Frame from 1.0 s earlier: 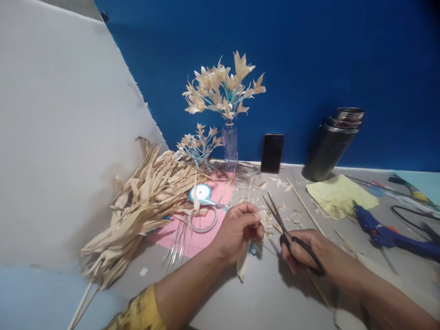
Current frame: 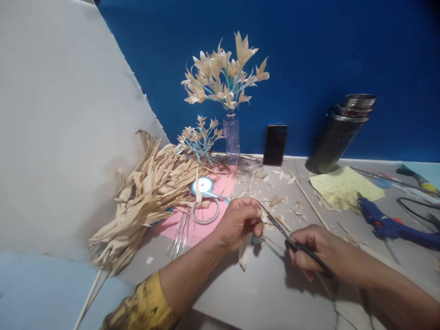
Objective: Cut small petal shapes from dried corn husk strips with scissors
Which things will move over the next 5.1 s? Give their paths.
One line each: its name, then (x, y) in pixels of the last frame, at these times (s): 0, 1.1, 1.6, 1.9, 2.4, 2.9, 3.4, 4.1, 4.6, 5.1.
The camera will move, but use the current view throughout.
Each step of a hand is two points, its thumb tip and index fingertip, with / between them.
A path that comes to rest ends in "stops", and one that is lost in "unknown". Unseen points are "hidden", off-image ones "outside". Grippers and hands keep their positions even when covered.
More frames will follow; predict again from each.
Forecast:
black-handled scissors: (288, 237) (289, 235) (289, 234) (289, 233) (293, 224) (309, 208) (313, 204) (318, 201) (305, 205) (319, 203)
small corn husk petal: (263, 214) (262, 211) (260, 209) (261, 209) (261, 208) (286, 223) (285, 222) (285, 221) (282, 221) (297, 218)
left hand: (264, 215)/(256, 217) (264, 206)/(255, 209) (263, 207)/(254, 212) (262, 204)/(254, 208) (264, 205)/(256, 209) (285, 224)/(279, 224) (283, 221)/(276, 226) (287, 225)/(277, 225) (284, 223)/(272, 219) (282, 214)/(279, 226)
right hand: (288, 259)/(305, 270) (292, 258)/(311, 265) (285, 257)/(314, 262) (282, 252)/(309, 260) (285, 240)/(308, 253) (289, 224)/(292, 220) (293, 222)/(293, 215) (294, 215)/(296, 211) (286, 222)/(289, 218) (297, 221)/(300, 215)

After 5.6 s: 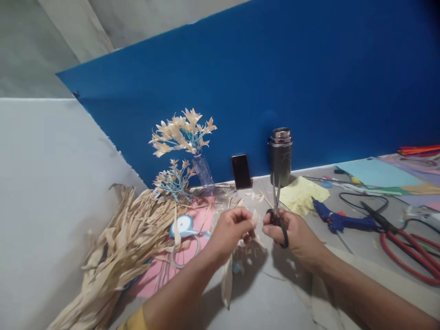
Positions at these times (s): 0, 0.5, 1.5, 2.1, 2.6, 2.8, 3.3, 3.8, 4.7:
black-handled scissors: (276, 209) (293, 189) (270, 215) (278, 204) (277, 206) (275, 206) (267, 215) (273, 216) (268, 227)
small corn husk petal: (255, 218) (252, 187) hidden hidden hidden hidden hidden hidden hidden
long corn husk strip: (227, 282) (227, 282) (227, 269) (229, 271) (221, 275) stops
short corn husk piece: hidden hidden hidden hidden (240, 239) (240, 239) (254, 237) (257, 236) (254, 246)
left hand: (262, 232)/(256, 234) (253, 180)/(251, 183) (226, 275)/(221, 281) (225, 273)/(227, 273) (233, 234)/(239, 229) (236, 235)/(239, 237) (244, 237)/(250, 242) (241, 218)/(248, 230) (258, 251)/(255, 252)
right hand: (262, 233)/(265, 227) (277, 200)/(282, 200) (259, 231)/(271, 238) (268, 212)/(274, 223) (265, 213)/(274, 226) (262, 218)/(273, 226) (254, 232)/(257, 232) (262, 238)/(264, 231) (259, 252)/(262, 245)

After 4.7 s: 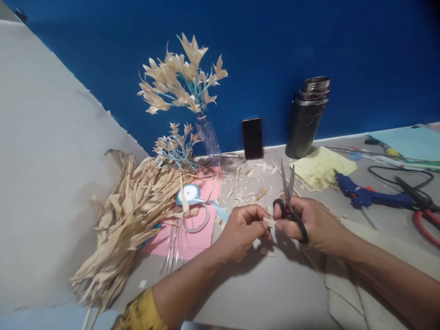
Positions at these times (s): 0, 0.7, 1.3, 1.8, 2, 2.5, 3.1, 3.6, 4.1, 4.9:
black-handled scissors: (287, 204) (279, 207) (285, 203) (286, 202) (289, 198) (289, 198) (294, 193) (295, 192) (297, 197) (297, 191)
short corn husk piece: (269, 222) (271, 226) (270, 224) (276, 228) (274, 224) (270, 223) (274, 222) (273, 220) (275, 228) (271, 220)
left hand: (274, 227)/(269, 228) (270, 231)/(270, 233) (272, 213)/(268, 228) (274, 227)/(272, 230) (268, 223)/(268, 224) (266, 211)/(268, 224) (256, 207)/(263, 221) (266, 217)/(270, 218) (276, 233)/(269, 233) (272, 225)/(265, 224)
right hand: (276, 228)/(279, 221) (277, 233)/(276, 227) (276, 222)/(278, 221) (275, 226)/(278, 223) (274, 216)/(279, 214) (273, 220)/(276, 215) (276, 218)/(280, 212) (277, 217)/(281, 211) (274, 232)/(278, 223) (279, 220)/(279, 212)

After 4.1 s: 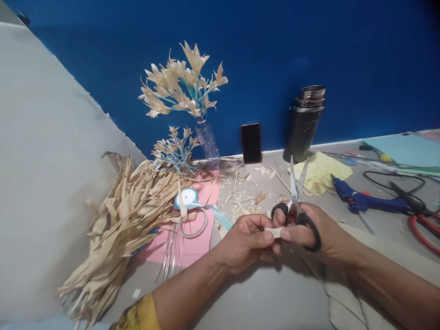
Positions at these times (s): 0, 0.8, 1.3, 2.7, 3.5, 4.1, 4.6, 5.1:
black-handled scissors: (296, 202) (295, 196) (301, 193) (266, 219) (263, 224) stops
short corn husk piece: (274, 233) (270, 225) (268, 225) (244, 198) stops
left hand: (276, 238)/(269, 238) (271, 230)/(264, 229) (270, 231)/(265, 231) (247, 202)/(242, 206) (252, 206)/(245, 212) stops
right hand: (274, 237)/(277, 228) (278, 225)/(278, 217) (281, 223)/(283, 221) (259, 233)/(261, 244) (254, 235)/(271, 254) (252, 240)/(273, 250) (255, 242)/(276, 253) (257, 242)/(276, 255)

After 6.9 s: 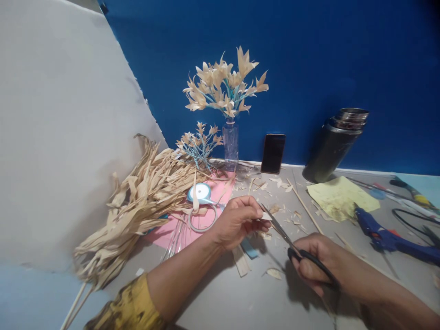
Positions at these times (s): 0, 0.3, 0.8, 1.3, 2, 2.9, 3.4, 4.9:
black-handled scissors: (290, 244) (290, 241) (291, 242) (290, 241) (298, 222) (319, 221) (284, 238) (282, 241)
short corn husk piece: (265, 216) (265, 214) (263, 211) (262, 209) (270, 214) (287, 230) (268, 219) (264, 218)
left hand: (267, 215)/(258, 215) (267, 213)/(259, 213) (264, 209)/(256, 210) (266, 207)/(255, 208) (274, 213)/(264, 216) (290, 231)/(280, 229) (269, 222)/(262, 223) (267, 220)/(260, 222)
right hand: (292, 271)/(314, 285) (293, 270)/(313, 282) (297, 270)/(315, 280) (288, 263)/(312, 273) (285, 242)/(290, 243) (291, 229)/(297, 227) (278, 254)/(294, 275) (276, 257)/(299, 286)

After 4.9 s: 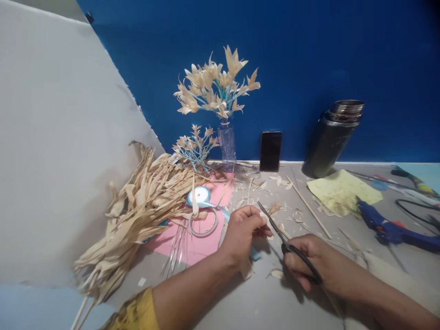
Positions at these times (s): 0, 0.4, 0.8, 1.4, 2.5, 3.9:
black-handled scissors: (284, 241) (288, 235) (298, 223) (312, 222) (282, 239) (322, 231)
short corn husk piece: (265, 219) (266, 217) (272, 225) (284, 231) (264, 216) (295, 252)
left hand: (267, 221)/(260, 223) (268, 221)/(262, 217) (272, 227)/(269, 228) (286, 234)/(277, 230) (268, 217)/(259, 218) (293, 254)/(287, 253)
right hand: (279, 258)/(305, 287) (282, 250)/(303, 274) (284, 242)/(291, 248) (289, 236)/(293, 231) (277, 260)/(298, 278) (295, 254)/(304, 246)

